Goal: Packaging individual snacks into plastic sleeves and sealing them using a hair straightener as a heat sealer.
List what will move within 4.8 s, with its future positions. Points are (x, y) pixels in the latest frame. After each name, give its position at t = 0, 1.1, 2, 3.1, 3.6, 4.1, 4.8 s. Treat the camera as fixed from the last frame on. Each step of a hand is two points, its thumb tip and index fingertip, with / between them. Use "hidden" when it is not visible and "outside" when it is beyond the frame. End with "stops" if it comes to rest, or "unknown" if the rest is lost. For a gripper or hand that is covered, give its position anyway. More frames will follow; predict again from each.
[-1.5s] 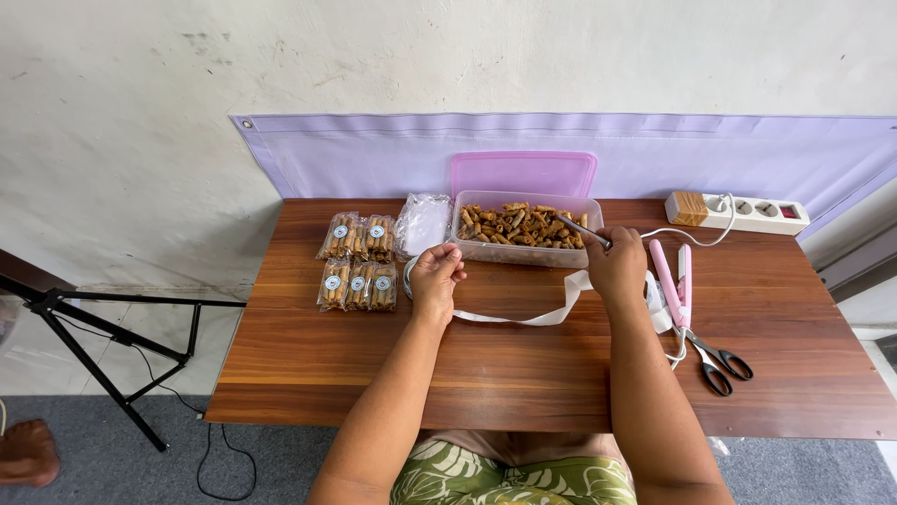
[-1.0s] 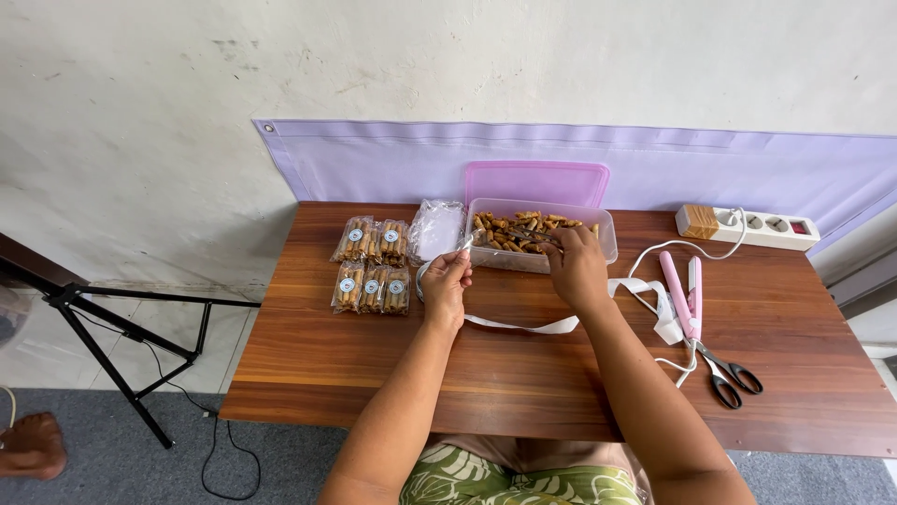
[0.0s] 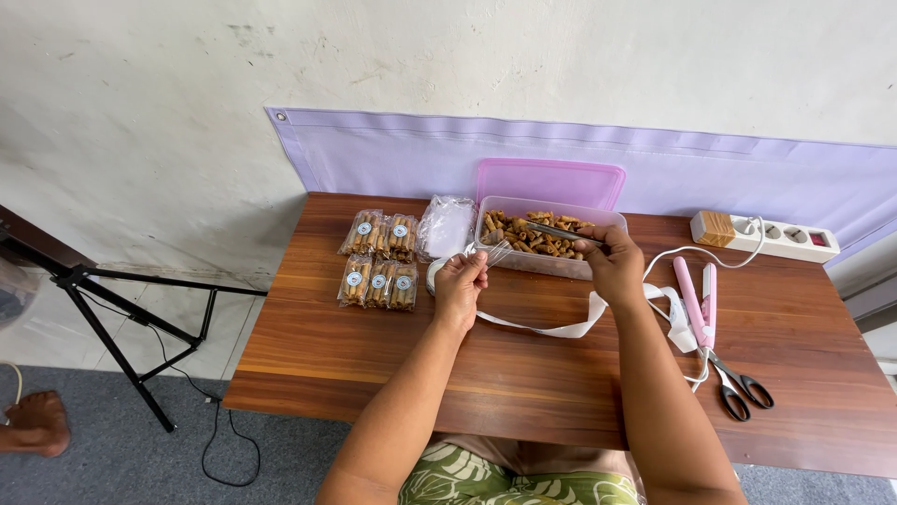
metal tongs: (563, 234) (564, 247) stops
small fried snack roll: (520, 224) (522, 241) stops

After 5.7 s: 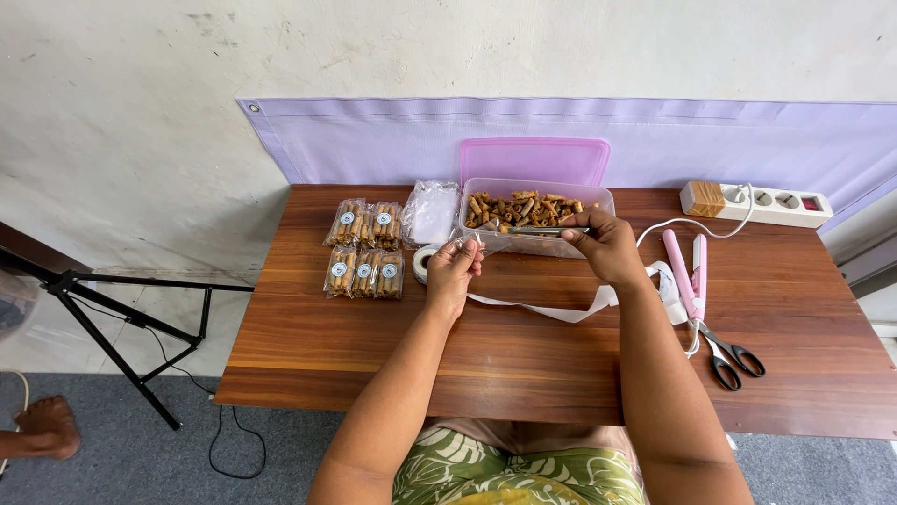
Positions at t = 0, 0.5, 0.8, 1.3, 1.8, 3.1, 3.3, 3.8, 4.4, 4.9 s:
metal tongs: (545, 230) (538, 231) (532, 237) (533, 236) (532, 238) (538, 230) (542, 229) (532, 237) (525, 246) (529, 245)
small fried snack roll: (503, 229) (495, 228) (487, 236) (489, 236) (488, 240) (493, 228) (496, 229) (490, 237) (487, 250) (492, 249)
right hand: (565, 233)/(566, 223) (553, 234)/(555, 223) (549, 240)/(550, 231) (550, 238)/(551, 229) (547, 239)/(548, 227) (556, 234)/(559, 223) (557, 234)/(560, 222) (546, 239)/(549, 229) (536, 247)/(538, 237) (536, 246)/(539, 232)

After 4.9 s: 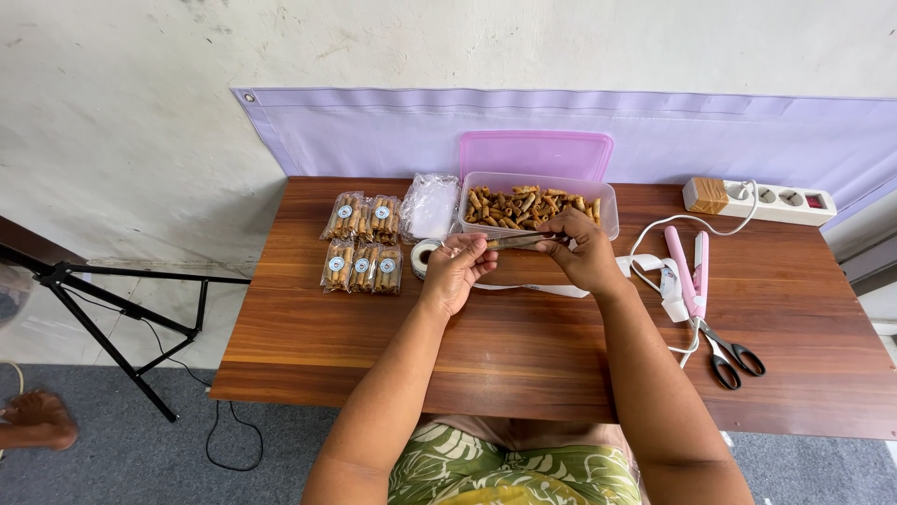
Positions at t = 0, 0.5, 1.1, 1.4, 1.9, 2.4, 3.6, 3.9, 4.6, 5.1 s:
metal tongs: (530, 241) (530, 240) (529, 242) (531, 246) (532, 247) (532, 252) (533, 247) (539, 241) (538, 206) (504, 183)
clear plastic sleeve: (475, 247) (480, 247) (495, 255) (498, 257) (501, 260) (502, 263) (496, 253) (486, 247) (459, 226) (460, 224)
small fried snack roll: (492, 245) hidden hidden hidden (491, 272) (489, 271) hidden hidden (454, 232) (449, 239)
left hand: (484, 242)/(482, 237) (480, 242)/(481, 238) (486, 244)/(501, 244) (489, 245)/(505, 246) (488, 249)/(502, 241) (490, 260)/(493, 245) (485, 254)/(482, 235) (475, 247)/(467, 227) (447, 229)/(445, 225) (446, 227)/(443, 224)
right hand: (537, 243)/(540, 229) (541, 241)/(544, 230) (543, 241)/(544, 231) (540, 245)/(541, 236) (539, 247)/(541, 238) (540, 253)/(539, 244) (541, 248)/(542, 239) (551, 242)/(551, 232) (554, 215)/(559, 208) (513, 187)/(512, 176)

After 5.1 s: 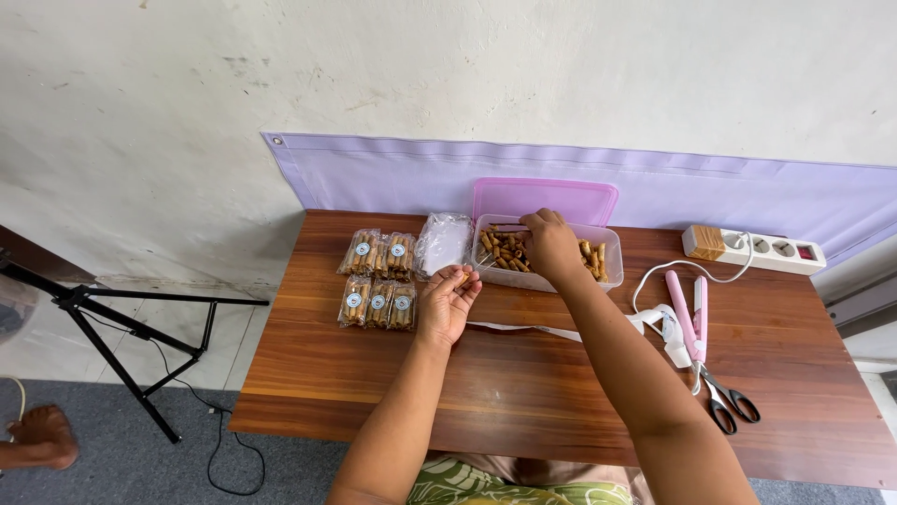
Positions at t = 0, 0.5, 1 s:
metal tongs: (516, 229) (539, 240) (517, 239)
right hand: (525, 233)/(524, 223) (550, 249)/(552, 240) (519, 247)/(523, 234)

